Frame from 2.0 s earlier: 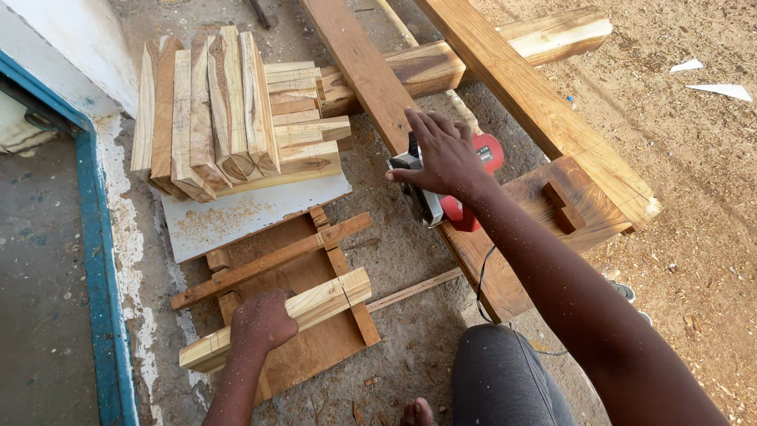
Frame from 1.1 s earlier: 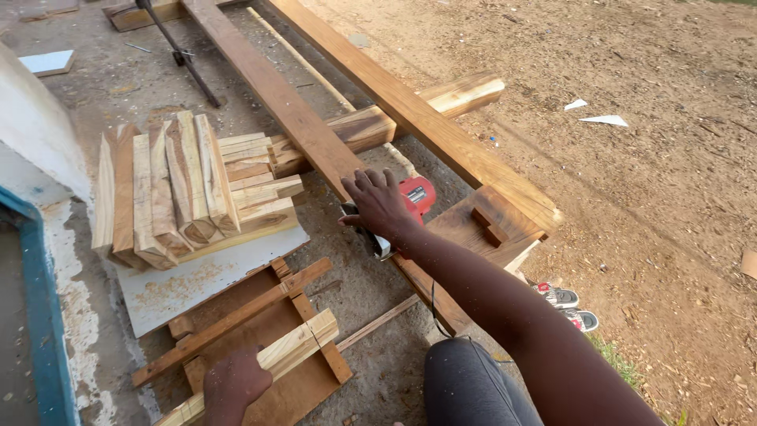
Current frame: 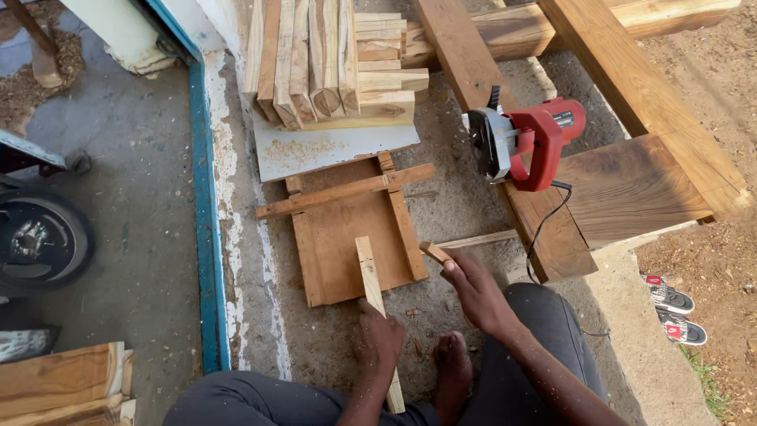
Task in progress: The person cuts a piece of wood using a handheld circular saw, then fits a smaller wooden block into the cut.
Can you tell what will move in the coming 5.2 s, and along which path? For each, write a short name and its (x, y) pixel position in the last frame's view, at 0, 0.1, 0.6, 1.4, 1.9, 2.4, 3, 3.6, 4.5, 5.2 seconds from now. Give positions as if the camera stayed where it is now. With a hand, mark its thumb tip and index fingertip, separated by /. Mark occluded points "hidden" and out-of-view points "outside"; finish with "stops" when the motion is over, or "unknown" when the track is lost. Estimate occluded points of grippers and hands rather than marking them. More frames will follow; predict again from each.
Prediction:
small notched brown wooden block: (436, 253) (393, 267) (362, 293) (363, 293) (359, 233) (454, 267) (455, 245) (434, 260) (384, 322) (402, 374)
short pale wooden plank: (378, 322) (381, 320) (378, 323) (375, 321) (374, 321) (373, 315) (379, 305) (370, 272) (360, 244) (366, 260)
left hand: (390, 315)/(364, 303) (394, 320)/(366, 301) (396, 308)/(370, 300) (392, 313)/(369, 301) (388, 324)/(359, 304) (390, 305)/(353, 289) (416, 353)/(365, 329) (392, 301)/(368, 303) (363, 227)/(337, 217) (364, 226)/(340, 218)
right hand: (451, 261)/(441, 250) (404, 273)/(401, 259) (359, 297)/(367, 276) (354, 289)/(367, 273) (348, 248)/(361, 233) (471, 262)/(452, 271) (470, 246)/(458, 254) (449, 260)/(444, 269) (369, 332)/(378, 304) (385, 382)/(396, 353)

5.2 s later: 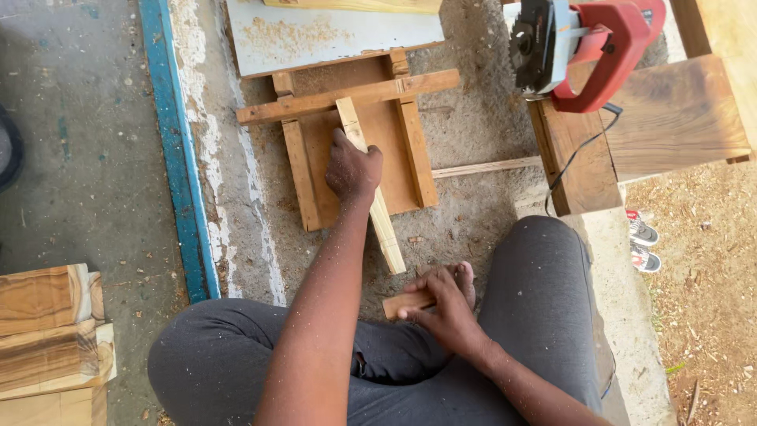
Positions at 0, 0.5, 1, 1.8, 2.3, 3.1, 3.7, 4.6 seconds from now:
red circular saw: (582, 50) (582, 50) (582, 50) (584, 42) (481, 158) (463, 158) (460, 149) (456, 133)
small notched brown wooden block: (407, 304) (420, 280) (423, 270) stops
short pale wooden plank: (370, 186) (314, 197) (329, 136) (334, 131) (335, 135) stops
left hand: (371, 146)/(341, 135) (307, 190)/(301, 195) (315, 144)/(313, 141) (333, 141)/(352, 151) (359, 162)/(317, 113) (347, 165)/(334, 94) (344, 163)/(335, 96) (340, 161)/(335, 97)
right hand: (399, 315)/(408, 287) (435, 276)/(443, 266) (478, 244)/(482, 227) (595, 25)/outside (505, 136)/(515, 104) (459, 160)/(472, 133) (457, 153)/(468, 126) (455, 139)/(465, 110)

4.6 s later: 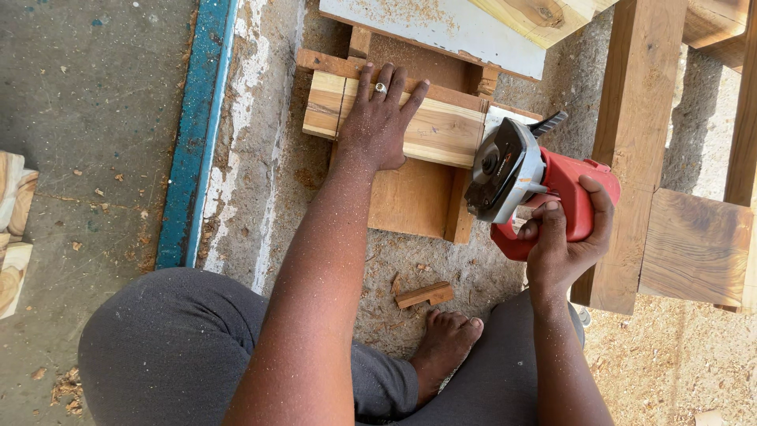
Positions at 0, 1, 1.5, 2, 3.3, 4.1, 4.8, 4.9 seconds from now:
red circular saw: (536, 186) (539, 156) (539, 102) (637, 220) (520, 201) (521, 173) (526, 149) (527, 145)
short pale wooden plank: (405, 123) (403, 119) (398, 122) (399, 142) (393, 115) stops
left hand: (390, 149)/(422, 80) (390, 142)/(422, 78) (386, 142)/(415, 83) (399, 148)/(402, 122) (386, 128)/(412, 77) stops
right hand: (554, 202)/(582, 179) (559, 171)/(586, 147) (573, 115)/(603, 82) (679, 246)/(725, 213) (540, 220)/(564, 198) (544, 192)/(569, 168) (549, 164)/(573, 139) (551, 159)/(575, 133)

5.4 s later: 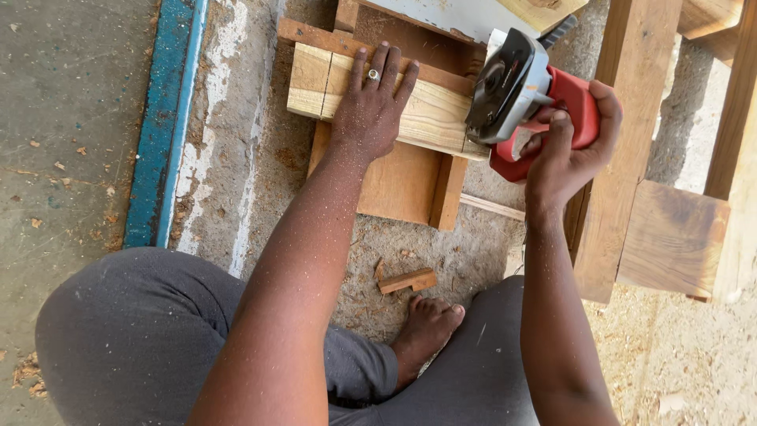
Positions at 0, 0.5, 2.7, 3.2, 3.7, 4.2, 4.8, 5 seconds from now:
red circular saw: (531, 104) (641, 149) hidden (706, 178) (709, 179) (701, 166) (696, 168) (694, 168)
short pale wooden plank: (390, 102) (380, 97) outside hidden hidden hidden hidden hidden
short pale wooden plank: hidden hidden outside outside outside (382, 127) (389, 101) (396, 100)
left hand: (388, 119)/(412, 64) (371, 117)/(404, 58) outside outside (551, 20)/outside (363, 179)/(388, 94) (427, 156)/(450, 70) (429, 152)/(454, 68)
right hand: (565, 127)/(594, 96) (688, 172)/(728, 142) unknown

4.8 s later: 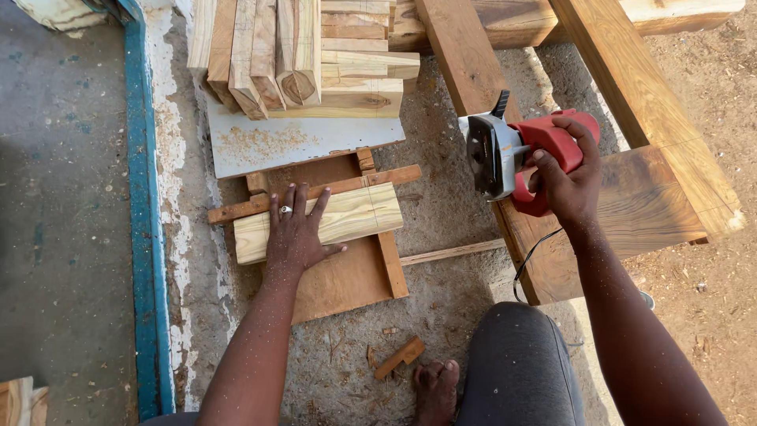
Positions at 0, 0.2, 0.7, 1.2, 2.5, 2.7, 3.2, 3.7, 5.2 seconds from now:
red circular saw: (526, 159) (511, 164) (418, 241) (406, 242) (401, 223) (399, 217) (397, 206) (389, 192) (518, 163)
short pale wooden plank: (318, 224) (325, 219) (331, 215) (335, 214) (341, 212) (340, 211) (340, 211) (342, 212) (312, 232)
left hand: (346, 254)/(325, 190) (347, 250)/(329, 186) (339, 246)/(326, 185) (335, 246)/(325, 186) (337, 246)/(328, 187) (337, 245)/(328, 186) (336, 244)/(328, 186) (337, 243)/(327, 186) (305, 236)/(299, 191)
right hand: (537, 156)/(549, 125) (528, 153)/(540, 119) (436, 242)/(443, 213) (422, 251)/(429, 227) (421, 227)/(425, 205) (420, 220)/(424, 200) (417, 209)/(422, 187) (410, 193)/(413, 169) (533, 161)/(541, 135)

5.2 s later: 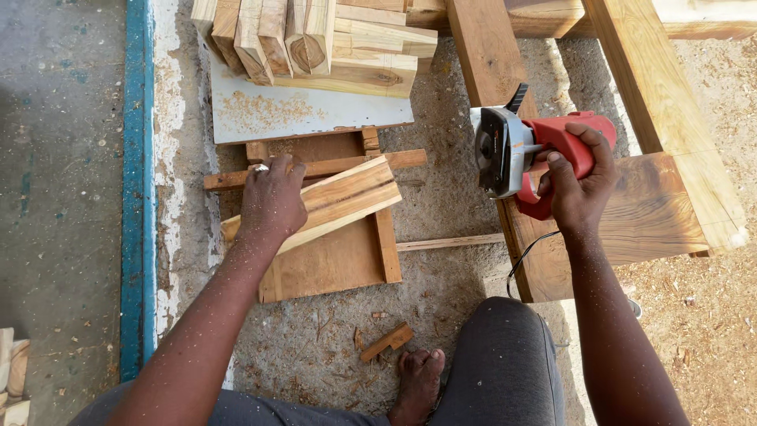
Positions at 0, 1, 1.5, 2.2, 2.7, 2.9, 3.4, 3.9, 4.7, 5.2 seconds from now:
red circular saw: (538, 157) (467, 204) (417, 238) (401, 234) (400, 224) (398, 220) (394, 211) (391, 198) (389, 175) (384, 148)
left hand: (307, 212)/(304, 164) (323, 214)/(330, 160) (329, 213)/(336, 164) (330, 206)/(336, 163) (331, 207)/(335, 162) (331, 204)/(336, 161) (331, 203)/(337, 161) (331, 201)/(337, 160) (333, 199)/(336, 159) (326, 198)/(329, 158)
right hand: (555, 157)/(567, 130) (500, 200)/(509, 166) (436, 240)/(445, 209) (419, 244)/(428, 219) (419, 234)/(429, 211) (419, 230)/(429, 207) (415, 220)/(422, 198) (412, 204)/(421, 183) (413, 181)/(419, 157) (412, 141)/(420, 114)

